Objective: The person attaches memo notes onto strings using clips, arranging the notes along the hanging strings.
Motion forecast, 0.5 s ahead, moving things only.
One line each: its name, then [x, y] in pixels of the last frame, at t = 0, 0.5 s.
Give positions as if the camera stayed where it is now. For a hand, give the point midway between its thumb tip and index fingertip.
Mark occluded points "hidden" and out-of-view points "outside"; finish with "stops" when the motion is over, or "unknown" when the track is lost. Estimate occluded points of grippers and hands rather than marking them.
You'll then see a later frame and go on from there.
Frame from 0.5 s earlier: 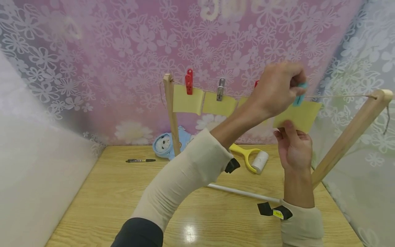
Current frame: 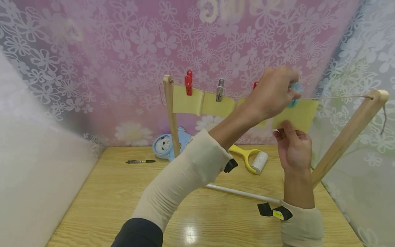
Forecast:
left hand: [298, 96] [308, 85]

